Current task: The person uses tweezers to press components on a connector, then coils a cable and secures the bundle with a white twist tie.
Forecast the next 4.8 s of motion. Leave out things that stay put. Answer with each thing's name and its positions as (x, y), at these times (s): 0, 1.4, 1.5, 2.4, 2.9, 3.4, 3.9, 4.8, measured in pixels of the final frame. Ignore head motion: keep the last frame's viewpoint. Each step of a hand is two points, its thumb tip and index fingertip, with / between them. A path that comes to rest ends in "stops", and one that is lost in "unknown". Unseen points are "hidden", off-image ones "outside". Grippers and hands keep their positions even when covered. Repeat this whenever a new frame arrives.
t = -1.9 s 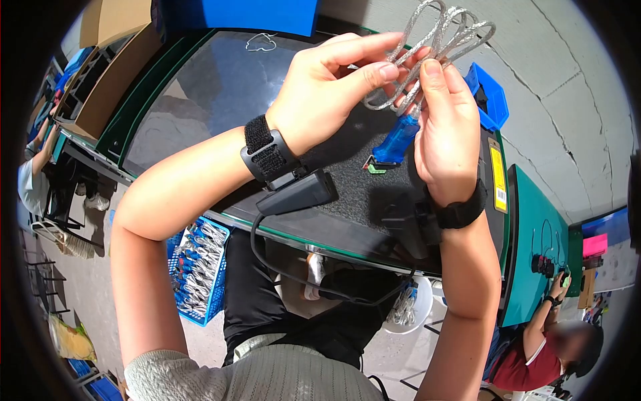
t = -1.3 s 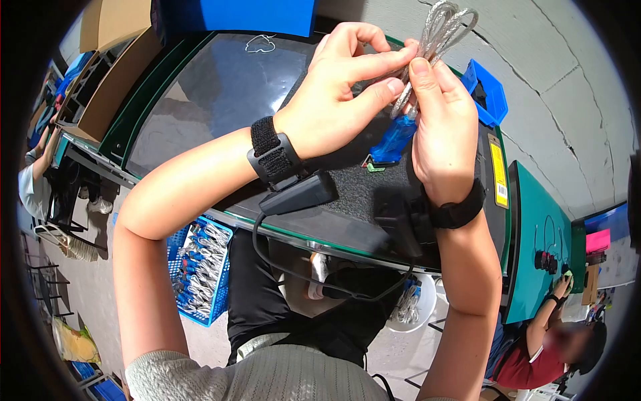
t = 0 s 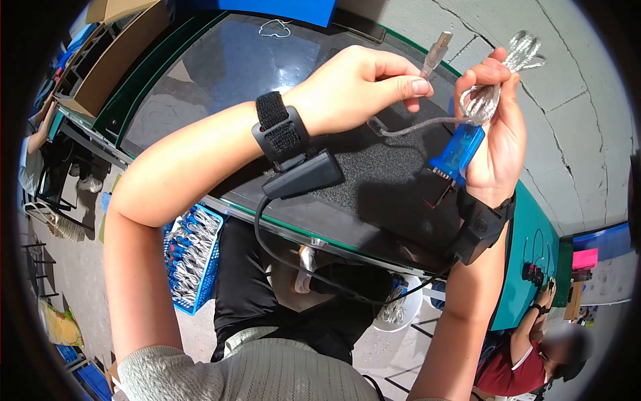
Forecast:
silver cable with blue connector: (488, 95) (444, 75) (442, 75) (447, 77) (444, 78) (446, 78) (438, 79) (463, 81)
left hand: (424, 93)/(427, 97) (414, 45)/(416, 6) (414, 42)/(410, 4) (418, 55)/(423, 37) (431, 85)/(437, 46) (427, 82)/(437, 55) (426, 89)/(434, 51) (443, 91)/(458, 64)
right hand: (525, 84)/(497, 50) (448, 71)/(424, 51) (449, 71)/(425, 51) (454, 73)/(433, 53) (450, 73)/(438, 47) (454, 74)/(446, 44) (448, 72)/(423, 45) (475, 71)/(444, 66)

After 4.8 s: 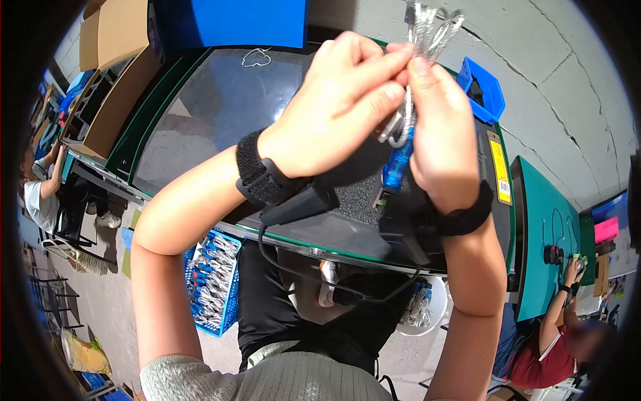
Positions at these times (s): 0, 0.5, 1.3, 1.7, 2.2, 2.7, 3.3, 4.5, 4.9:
silver cable with blue connector: (414, 72) (355, 102) (343, 102) (344, 93) (343, 93) (426, 85) (435, 82) (396, 65) (401, 63)
white twist tie: (256, 64) (256, 64) (256, 64) (256, 64) (256, 64) (256, 64) (269, 59) (436, 77) (415, 57)
left hand: (392, 88)/(405, 57) (384, 68)/(389, 88) (373, 69)/(356, 80) (368, 61)/(357, 72) (371, 60)/(357, 86) (250, 6)/outside (265, 66)/(257, 65) (409, 78)/(402, 85) (388, 48)/(382, 67)
right hand: (422, 59)/(393, 63) (366, 84)/(341, 111) (349, 109)/(327, 128) (344, 110)/(347, 131) (341, 110)/(338, 133) (437, 60)/(413, 68) (447, 57)/(421, 69) (393, 88)/(395, 86) (395, 75)/(398, 85)

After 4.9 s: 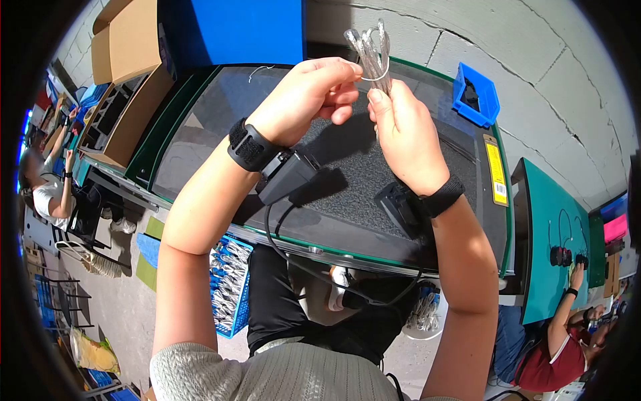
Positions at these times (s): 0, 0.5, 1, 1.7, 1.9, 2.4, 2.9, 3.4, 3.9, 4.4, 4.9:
silver cable with blue connector: (380, 80) (385, 84) (386, 82) (383, 84) (384, 83) (376, 85) (377, 88) (378, 86) (381, 92) (379, 114) (384, 104)
white twist tie: (379, 78) (386, 83) (375, 82) (386, 86) (387, 86) (379, 85) (381, 87) (385, 83) (378, 94) (377, 118) (381, 108)
left hand: (361, 70)/(358, 87) (366, 78)/(373, 75) (356, 79)/(359, 70) (368, 91)/(366, 82) (368, 92)/(364, 87) (359, 86)/(361, 86) (360, 88)/(362, 82) (363, 90)/(366, 87) (364, 94)/(369, 84) (362, 116)/(374, 80) (365, 103)/(375, 84)
right hand: (373, 92)/(380, 99) (378, 90)/(378, 104) (380, 90)/(382, 105) (376, 95)/(383, 101) (375, 95)/(385, 101) (369, 96)/(372, 108) (371, 94)/(369, 106) (378, 88)/(371, 109) (387, 85)/(366, 102) (396, 108)/(370, 138) (385, 107)/(361, 82)

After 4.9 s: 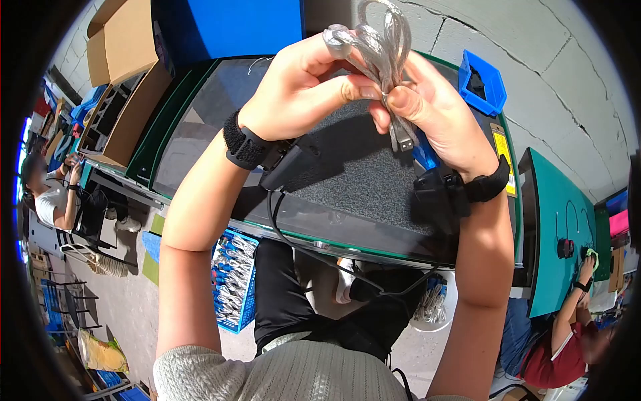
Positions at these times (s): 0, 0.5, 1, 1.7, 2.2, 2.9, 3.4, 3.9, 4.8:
silver cable with blue connector: (391, 90) (387, 73) (381, 70) (387, 66) (385, 65) (382, 65) (392, 65) (397, 62) (388, 71)
white twist tie: (388, 94) (389, 77) (384, 71) (386, 67) (385, 65) (372, 69) (380, 67) (382, 66) (381, 73)
left hand: (370, 89)/(381, 69) (370, 77)/(376, 57) (370, 70)/(372, 70) (374, 70)/(373, 68) (372, 69)/(374, 68) (375, 73)/(374, 72) (378, 74)/(377, 69) (383, 81)/(377, 58) (367, 68)/(369, 72)
right hand: (393, 93)/(365, 67) (377, 86)/(365, 42) (372, 77)/(358, 57) (378, 79)/(372, 58) (381, 71)/(364, 67) (382, 65)/(366, 67) (393, 61)/(375, 72) (408, 56)/(378, 57) (389, 64)/(367, 53)

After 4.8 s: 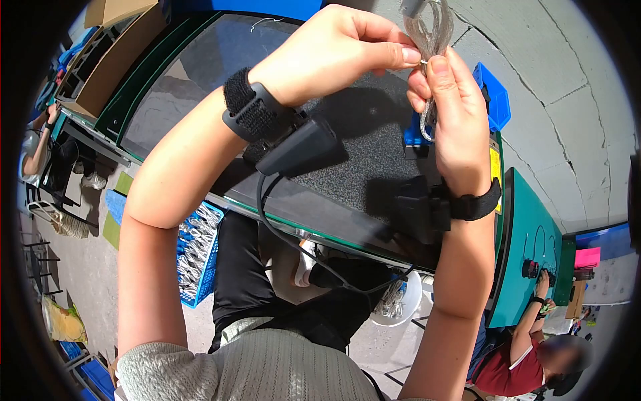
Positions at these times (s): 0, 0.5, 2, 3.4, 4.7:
white twist tie: (423, 63) (425, 63) (426, 65) (438, 59) (433, 60)
left hand: (411, 53)/(408, 58) (422, 58)/(422, 70) (410, 64)/(423, 59) (422, 53)/(438, 43) (419, 57)/(432, 43)
right hand: (438, 57)/(411, 38) (455, 55)/(413, 45) (440, 59)/(411, 65) (466, 58)/(424, 43) (459, 55)/(416, 47)

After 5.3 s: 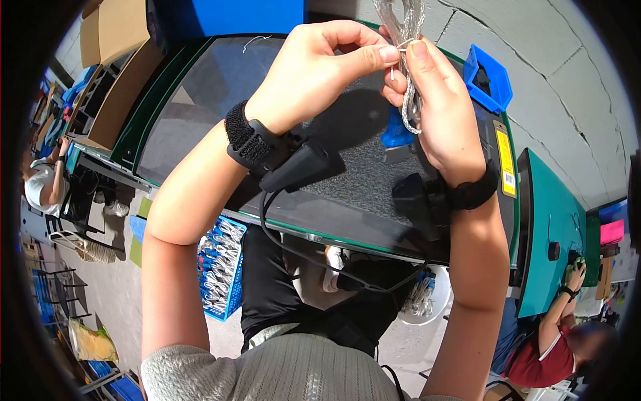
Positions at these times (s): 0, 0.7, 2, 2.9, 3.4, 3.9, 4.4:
silver cable with blue connector: (408, 52) (400, 61) (393, 54) (408, 50) (486, 57) (488, 57) (461, 43)
white twist tie: (402, 48) (400, 59) (390, 47) (413, 42) (493, 50) (496, 49) (476, 40)
left hand: (390, 56)/(393, 58) (387, 46)/(412, 33) (374, 49)/(385, 36) (389, 61)/(403, 44) (404, 104)/(407, 74) (406, 125)/(416, 79) (376, 36)/(401, 41)
right hand: (415, 42)/(382, 44) (416, 49)/(386, 58) (407, 53)/(378, 45) (428, 50)/(401, 33) (504, 59)/(488, 36) (510, 60)/(491, 29) (486, 47)/(478, 29)

